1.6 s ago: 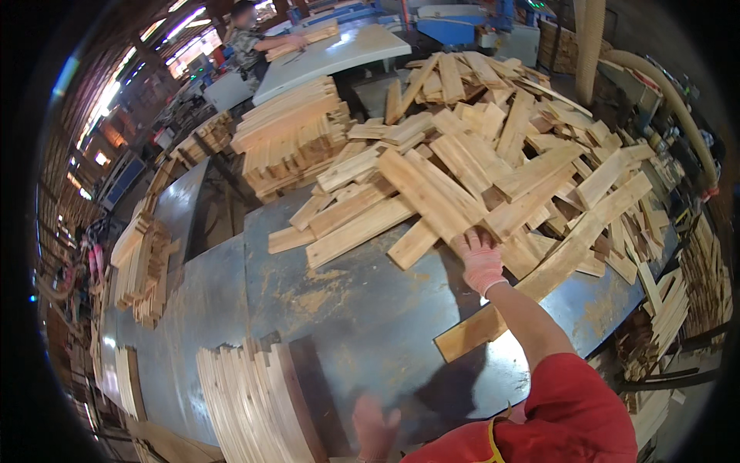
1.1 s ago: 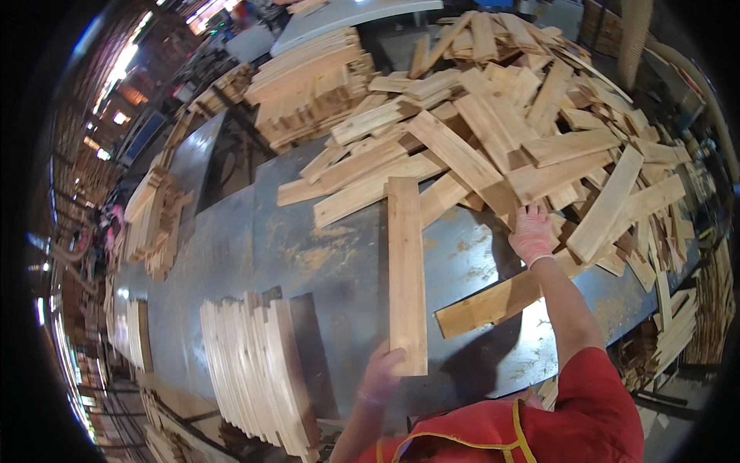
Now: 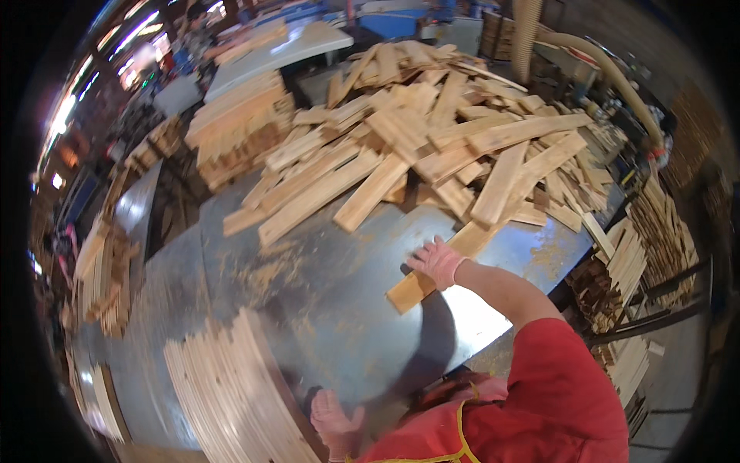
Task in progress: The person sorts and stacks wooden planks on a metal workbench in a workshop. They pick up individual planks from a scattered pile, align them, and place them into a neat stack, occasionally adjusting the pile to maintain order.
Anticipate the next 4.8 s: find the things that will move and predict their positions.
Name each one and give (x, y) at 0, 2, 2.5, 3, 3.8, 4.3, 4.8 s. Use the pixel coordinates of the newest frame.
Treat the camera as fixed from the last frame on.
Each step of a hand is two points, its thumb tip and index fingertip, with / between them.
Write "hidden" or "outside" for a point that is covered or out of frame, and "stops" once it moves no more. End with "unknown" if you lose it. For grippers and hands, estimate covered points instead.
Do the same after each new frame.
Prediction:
long tan wooden plank: (453, 257) (339, 214) (290, 384) (290, 384) (290, 384) hidden hidden
pale wooden plank: (499, 183) (499, 183) (471, 193) (330, 337) (392, 260) (323, 319) (288, 383)
tan wooden plank: hidden (450, 193) (450, 193) (450, 193) (450, 193) (459, 195) (360, 291)
left hand: (361, 412)/(331, 394) (377, 369)/(367, 351) (438, 351)/(422, 334) (365, 376)/(347, 370) (386, 339)/(357, 321) (360, 393)/(351, 389) (332, 425)/(303, 426)
right hand: (433, 294)/(408, 272) (380, 298)/(364, 283) (480, 238)/(486, 206) (395, 335)/(389, 307) (402, 306)/(396, 296) (465, 205)/(441, 187) (367, 300)/(370, 287)

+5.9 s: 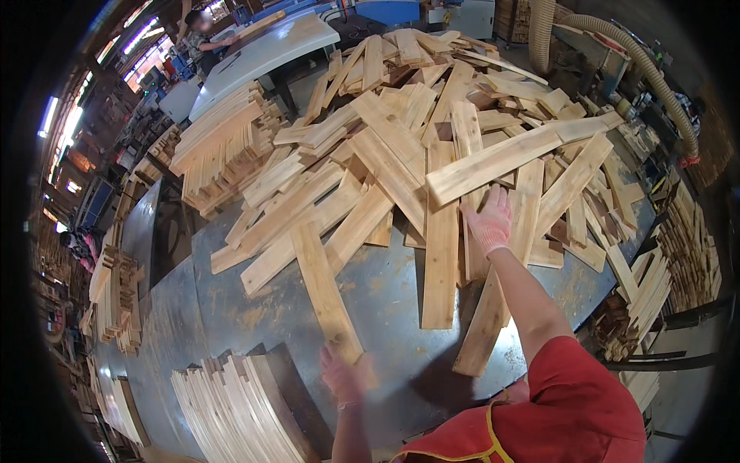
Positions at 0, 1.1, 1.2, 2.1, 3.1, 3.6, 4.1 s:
tan wooden plank: (327, 292) (292, 414) (290, 420) (290, 422) (298, 424) stops
light brown wooden plank: (441, 237) (436, 281) (432, 284) (398, 336) (422, 285) (430, 284) (321, 374)
pale grained wooden plank: (497, 163) (497, 163) (497, 163) (497, 163) (497, 163) (429, 197) (364, 351)
left hand: (366, 358)/(327, 344) (328, 459)/(296, 447) (334, 461)/(296, 452) (329, 446)/(306, 439) (328, 442)/(303, 436) (401, 342)/(379, 313) (362, 441)/(347, 428)
right hand: (460, 210)/(490, 182) (438, 267)/(452, 244) (442, 252)/(461, 232) (399, 360)/(391, 346) (496, 226)/(511, 203) (455, 213)/(433, 177) (356, 380)/(361, 366)

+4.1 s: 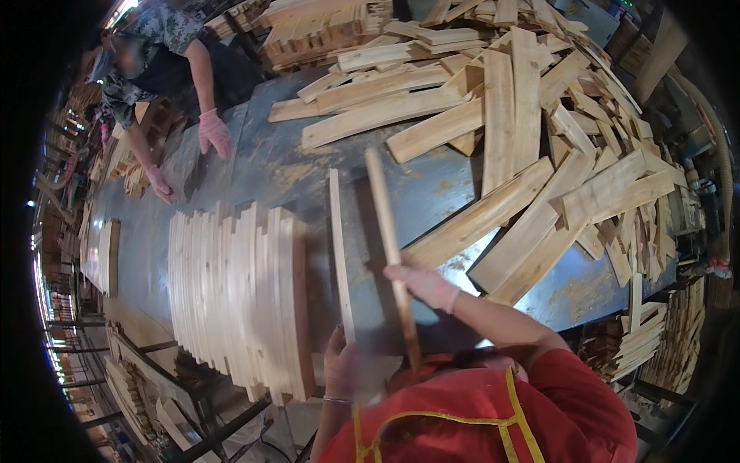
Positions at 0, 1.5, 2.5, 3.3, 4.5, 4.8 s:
pale grained wooden plank: (392, 252) (537, 90) (314, 287) (306, 306) hidden hidden
long pale wooden plank: (543, 249) (583, 229) (580, 221) (347, 263) (306, 325) (306, 325)
pair of pale wooden planks: (509, 220) (509, 220) (509, 220) (515, 225) (437, 302) (375, 283)
left hand: (356, 343)/(343, 324) (478, 185)/(480, 149) (327, 338)/(304, 319) (347, 326)/(325, 304) (406, 385)/(407, 351) (373, 379)/(343, 347)
right hand: (389, 270)/(392, 262) (571, 247)/(568, 240) (576, 222)/(572, 220) (513, 280)/(518, 260) (463, 325)/(452, 331) (378, 317)/(368, 313)

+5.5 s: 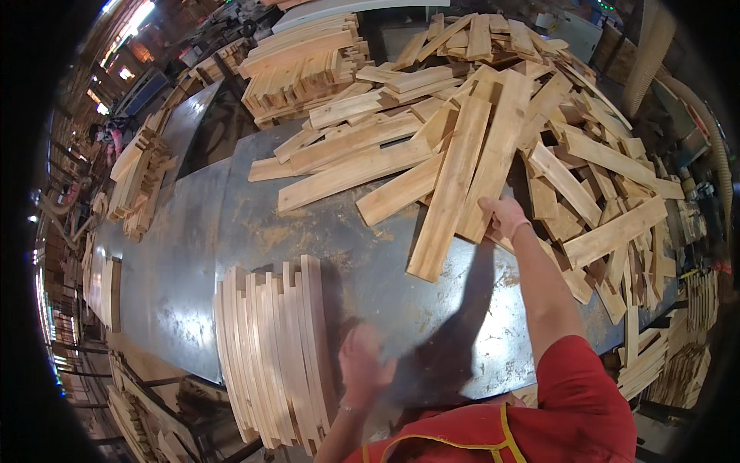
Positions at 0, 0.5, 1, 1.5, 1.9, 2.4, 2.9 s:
pair of tan wooden planks: (474, 168) (442, 193) (352, 365) (338, 368) (336, 359) (332, 363) (332, 363)
wooden plank with dark knot: hidden hidden (287, 374) (299, 366) (275, 365) (244, 339) (250, 351)
left hand: (390, 361)/(371, 331) (417, 347)/(393, 319) (375, 418)/(388, 418) (314, 430)/(326, 424) (271, 408)/(287, 402) (251, 399)/(243, 388) (343, 442)/(356, 438)
right hand: (480, 197)/(485, 197) (428, 241)/(430, 229) (362, 369)/(364, 345) (347, 381)/(347, 362) (345, 385)/(348, 361) (351, 355)/(342, 340) (380, 362)/(377, 336)

